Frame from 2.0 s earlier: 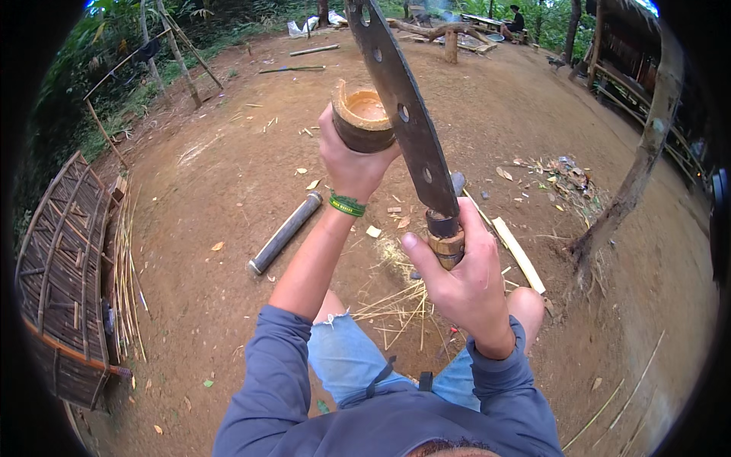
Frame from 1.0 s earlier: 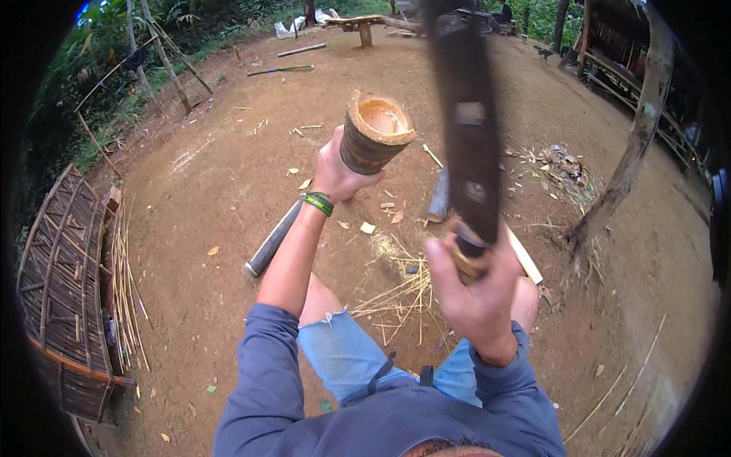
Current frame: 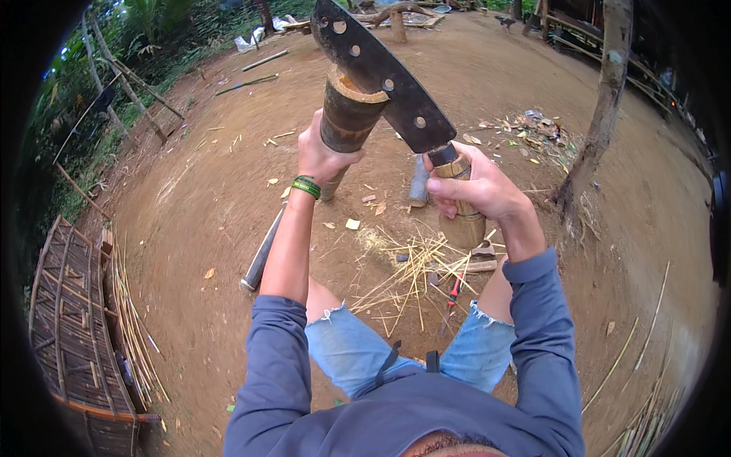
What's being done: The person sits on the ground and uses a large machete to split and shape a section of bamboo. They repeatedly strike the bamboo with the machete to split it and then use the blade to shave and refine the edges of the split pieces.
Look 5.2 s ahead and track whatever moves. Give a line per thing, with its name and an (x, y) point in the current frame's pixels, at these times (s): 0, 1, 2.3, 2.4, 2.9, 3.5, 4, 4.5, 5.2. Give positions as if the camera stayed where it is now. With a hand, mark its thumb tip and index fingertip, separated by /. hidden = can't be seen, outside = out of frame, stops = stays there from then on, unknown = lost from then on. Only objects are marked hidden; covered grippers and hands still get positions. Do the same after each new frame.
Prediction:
large machete with holes in the blade: (409, 112) (371, 159) (365, 152) (350, 150) (381, 157) (385, 164) (413, 156) (399, 166) (405, 272)
long dark bamboo pole with notched end: (343, 137) (317, 171) (325, 170) (326, 170) (339, 173) (337, 174) (343, 175) (282, 167) (262, 158)
left hand: (362, 151)/(334, 110) (331, 195)/(326, 156) (337, 194)/(333, 144) (336, 193)/(332, 144) (349, 196)/(345, 147) (351, 201)/(344, 153) (355, 201)/(351, 150) (305, 180)/(282, 148) (284, 144)/(231, 149)
right hand: (426, 186)/(424, 167) (384, 236)/(399, 210) (384, 233)/(396, 216) (384, 227)/(399, 210) (412, 232)/(420, 220) (415, 236)/(421, 228) (446, 220)/(439, 228) (388, 219)/(395, 221) (404, 285)/(423, 273)

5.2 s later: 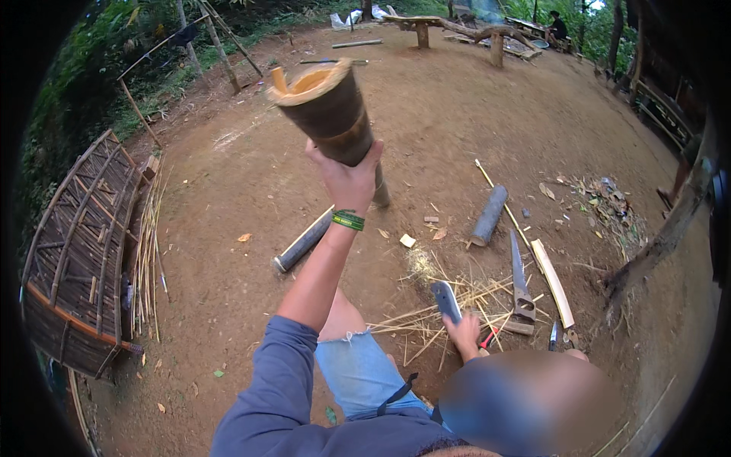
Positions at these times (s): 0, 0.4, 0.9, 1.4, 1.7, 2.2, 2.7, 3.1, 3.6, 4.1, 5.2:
large machete with holes in the blade: (449, 306) (458, 321) stops
long dark bamboo pole with notched end: (352, 149) (443, 181) (474, 215) (448, 232) (429, 240) (442, 253) (431, 289) (411, 289) (365, 298) (363, 306) (361, 300)
hand saw with wooden handle: (520, 281) (520, 281) (520, 281) (520, 281) (520, 281) (520, 281) (520, 281) (520, 281) (520, 281) (520, 278) (459, 308)
left hand: (383, 142)/(318, 127) (494, 192)/(465, 141) (453, 236)/(473, 190) (427, 252)/(430, 212) (415, 265)/(416, 216) (446, 269)/(451, 222) (457, 306)/(466, 271) (429, 303)/(438, 273) (389, 305)/(394, 278) (431, 314)/(425, 283) (425, 302)/(420, 282)
right hand: (443, 319)/(465, 313) (485, 200)/(513, 166) (509, 241)/(532, 219) (510, 236)/(525, 196) (501, 228)/(491, 193) (504, 233)/(485, 216) (508, 312)/(519, 305) (497, 306)/(504, 305) (455, 349)/(464, 347) (520, 312)/(526, 307) (463, 346)/(462, 354)

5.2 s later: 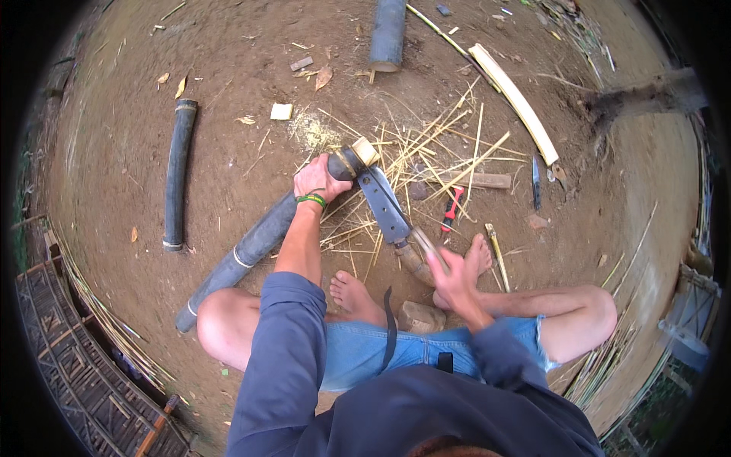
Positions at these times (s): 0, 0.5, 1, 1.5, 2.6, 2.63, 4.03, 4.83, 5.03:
long dark bamboo pole with notched end: (270, 231) (273, 223) (268, 228) (281, 222) (284, 236) stops
hand saw with wooden handle: (402, 217) (394, 188) (406, 219) (412, 203) (412, 164) (427, 165) (481, 119) stops
left hand: (347, 184)/(327, 159) (351, 178)/(330, 152) (344, 181)/(323, 159) (348, 184)/(327, 157) (361, 193)/(338, 169) (361, 193)/(338, 169) (363, 196)/(340, 164) stops
right hand: (428, 251)/(430, 253) (416, 216)/(415, 215) (430, 253)/(433, 257) (438, 237)/(440, 234) (424, 184)/(422, 193) (439, 181)/(437, 190) (469, 174)/(477, 157) (532, 187)/(541, 182) (538, 188)/(545, 185)

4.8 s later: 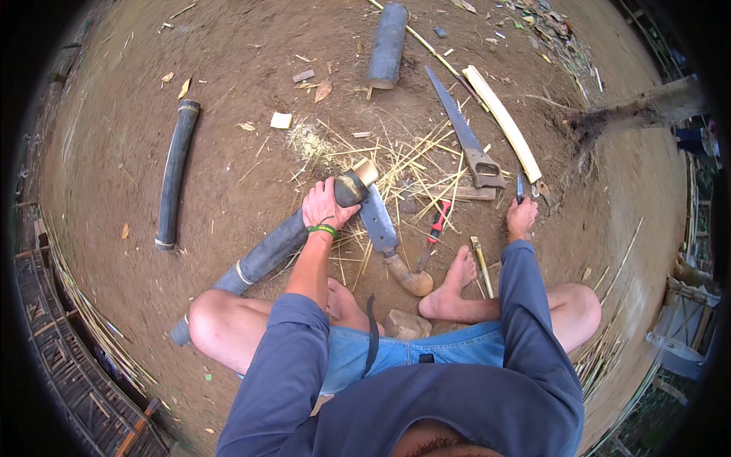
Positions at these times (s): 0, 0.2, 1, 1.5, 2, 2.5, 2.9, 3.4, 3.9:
small knife with black handle: (520, 194) (523, 197) (390, 171) (386, 176) (375, 182) (366, 184) (375, 179) (367, 180) (382, 159)
right hand: (515, 201)/(524, 196) (520, 202)/(527, 199) (392, 172)/(392, 173) (389, 176)/(388, 183) (379, 181)/(384, 186) (371, 177)/(376, 189) (379, 181)/(386, 188) (369, 183)/(375, 191) (378, 167)/(379, 175)

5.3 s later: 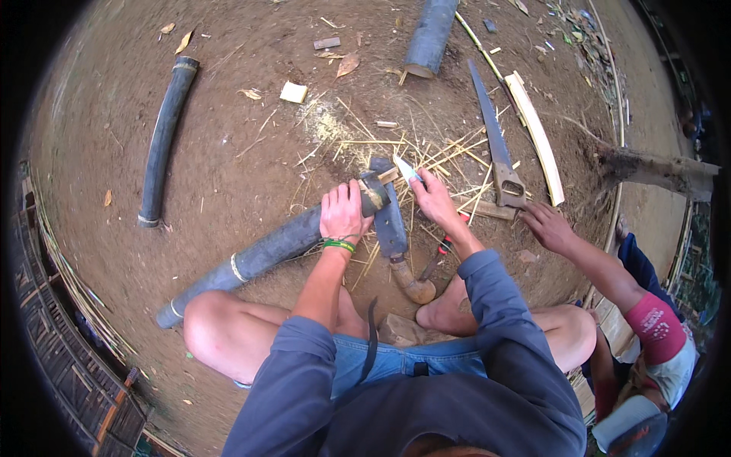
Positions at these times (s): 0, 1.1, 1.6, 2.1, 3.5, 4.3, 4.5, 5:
long dark bamboo pole with notched end: (278, 246) (274, 245) (276, 245) (273, 241) (271, 243) (272, 240) (265, 233) (263, 226)
small knife with black handle: (410, 175) (407, 168) (407, 170) (404, 161) (395, 181) (411, 167) (414, 162) (393, 157)
left hand: (368, 212)/(354, 181) (369, 212)/(355, 179) (368, 212)/(353, 180) (366, 207)/(353, 177) (367, 206)/(353, 179) (369, 205)/(350, 173) (366, 195)/(343, 161) (357, 192)/(335, 160)
right hand: (412, 178)/(414, 179) (408, 173)/(408, 179) (405, 169)/(406, 175) (404, 170)/(404, 173) (399, 190)/(406, 188) (405, 180)/(412, 176) (414, 170)/(418, 169) (399, 158)/(404, 162)

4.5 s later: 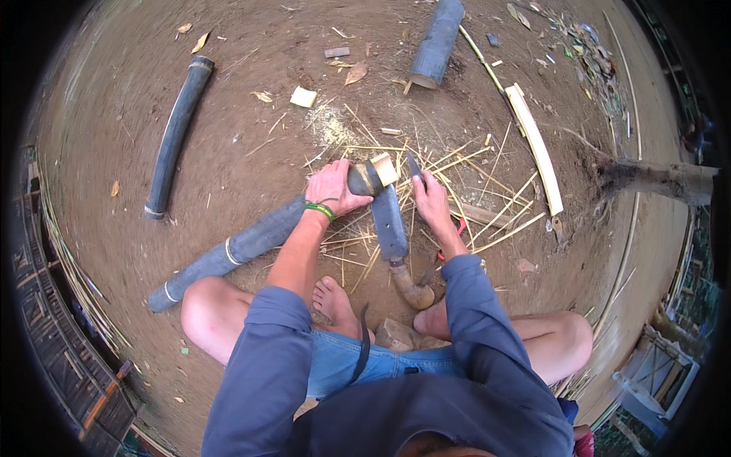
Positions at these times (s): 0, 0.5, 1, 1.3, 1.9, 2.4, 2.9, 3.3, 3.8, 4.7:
long dark bamboo pole with notched end: (268, 231) (267, 224) (272, 232) (273, 232) (272, 232) (273, 233) (278, 227) (287, 222) (273, 215) (277, 214)
small knife with black handle: (416, 170) (396, 165) (409, 180) (409, 189) (404, 186) (394, 199) (394, 196) (387, 192) (419, 188) (476, 182)
left hand: (368, 199)/(348, 166) (360, 197)/(340, 165) (360, 202)/(346, 171) (361, 203)/(346, 171) (361, 204)/(346, 171) (363, 202)/(347, 173) (359, 202)/(343, 172) (358, 207)/(343, 176) (352, 188)/(330, 153) (290, 164)/(266, 138)
right hand: (416, 178)/(419, 178) (402, 166)/(406, 170) (414, 180)/(419, 188) (413, 191)/(417, 196) (408, 191)/(412, 197) (393, 200)/(393, 207) (399, 205)/(401, 205) (386, 208)/(388, 203) (642, 209)/(644, 201) (486, 189)/(480, 184)

